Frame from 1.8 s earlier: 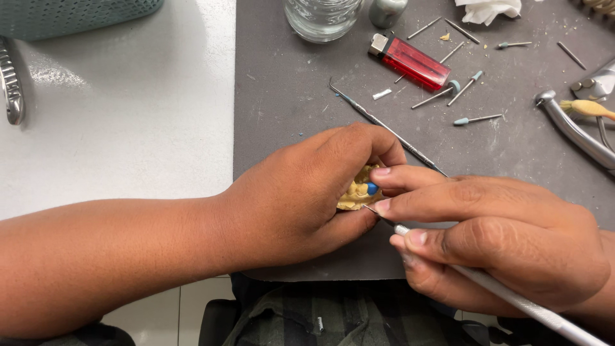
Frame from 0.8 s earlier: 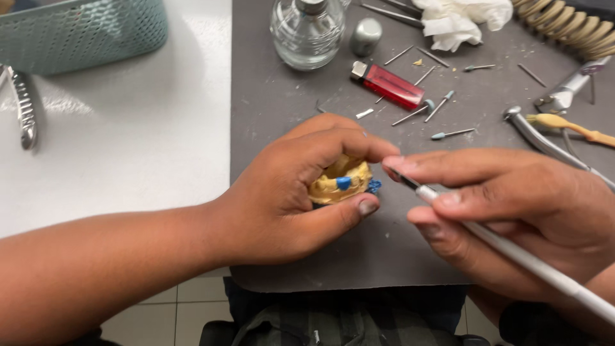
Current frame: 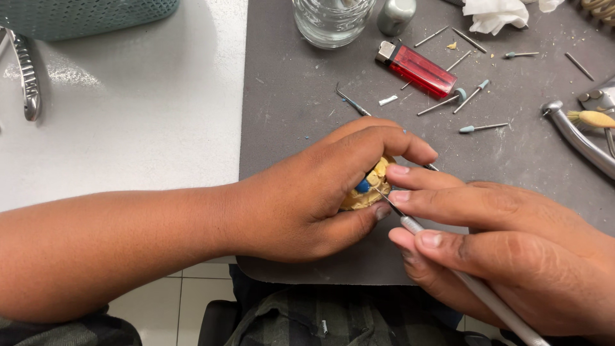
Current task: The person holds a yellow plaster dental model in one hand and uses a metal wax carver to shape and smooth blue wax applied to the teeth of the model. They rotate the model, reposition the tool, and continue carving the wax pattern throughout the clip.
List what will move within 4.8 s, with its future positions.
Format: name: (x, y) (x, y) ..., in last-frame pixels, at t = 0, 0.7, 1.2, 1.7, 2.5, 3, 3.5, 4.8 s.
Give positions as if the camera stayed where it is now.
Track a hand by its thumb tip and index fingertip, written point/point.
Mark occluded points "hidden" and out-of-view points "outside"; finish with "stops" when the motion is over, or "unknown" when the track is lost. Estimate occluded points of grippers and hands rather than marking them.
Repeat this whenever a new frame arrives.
yellow plaster dental model with blue wax: (368, 185) (369, 189) (365, 189) (364, 190) (375, 193) (364, 201) (361, 207) (361, 207)
metal wax carver with silver handle: (466, 277) (483, 275) (474, 276) (470, 276) (493, 268) (504, 280) (486, 281) (480, 280)
left hand: (372, 212)/(422, 154) (380, 225)/(427, 155) (371, 221)/(427, 160) (369, 222)/(424, 163) (381, 237)/(428, 158) (363, 239)/(421, 166) (364, 240)/(408, 184) (366, 236)/(407, 189)
right hand: (408, 260)/(426, 231) (430, 236)/(422, 212) (409, 257)/(427, 235) (407, 258)/(426, 231) (436, 246)/(433, 223) (432, 246)/(437, 223) (421, 251)/(424, 234) (419, 261)/(426, 236)

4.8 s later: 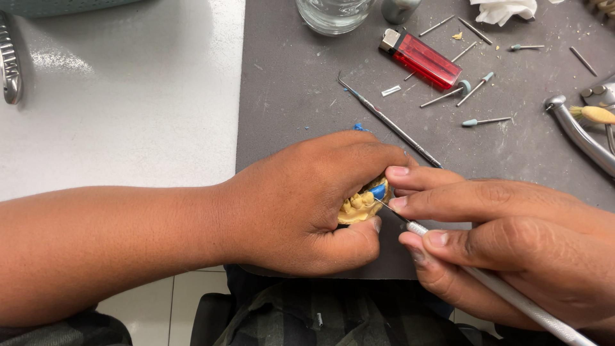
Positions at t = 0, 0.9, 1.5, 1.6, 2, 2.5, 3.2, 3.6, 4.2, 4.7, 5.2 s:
yellow plaster dental model with blue wax: (363, 200) (369, 195) (366, 193) (367, 193) (368, 184) (377, 178) (365, 185) stops
metal wax carver with silver handle: (483, 276) (498, 283) (483, 281) (484, 283) (530, 264) (530, 255) (445, 279) stops
left hand: (368, 230)/(411, 182) (383, 229)/(421, 173) (378, 224)/(420, 172) (380, 224)/(423, 171) (378, 221)/(439, 140) (396, 235)/(442, 87) (396, 219)/(424, 144) (393, 218)/(419, 147) stops
right hand: (420, 256)/(430, 231) (429, 255)/(444, 234) (417, 263)/(426, 238) (419, 264)/(432, 242) (446, 211)/(466, 193) (444, 211)/(457, 183) (399, 273)/(405, 247) (406, 272)/(408, 247) (403, 266)/(409, 246) (400, 264)/(410, 245) (398, 263)/(412, 246)

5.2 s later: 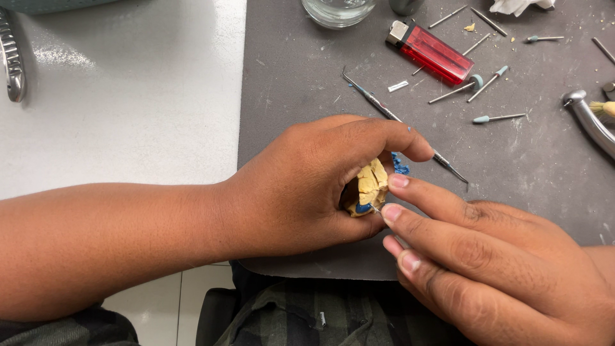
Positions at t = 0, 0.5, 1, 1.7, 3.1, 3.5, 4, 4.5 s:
yellow plaster dental model with blue wax: (368, 187) (368, 188) (366, 189) (362, 165) (370, 179) stops
metal wax carver with silver handle: (451, 284) (452, 283) (519, 273) (563, 238) (459, 284) (456, 286) stops
left hand: (399, 220)/(423, 151) (398, 219)/(421, 154) (393, 234)/(428, 151) (386, 221)/(414, 121) (379, 212)/(402, 153) (382, 209)/(402, 153) (385, 208)/(403, 158) (394, 210)/(403, 159)
right hand: (402, 266)/(416, 249) (406, 264)/(418, 245) (438, 230)/(453, 207) (473, 187)/(492, 171) (402, 258)/(416, 231) (408, 263)/(413, 236) (401, 263)/(409, 238) (400, 263)/(408, 240)

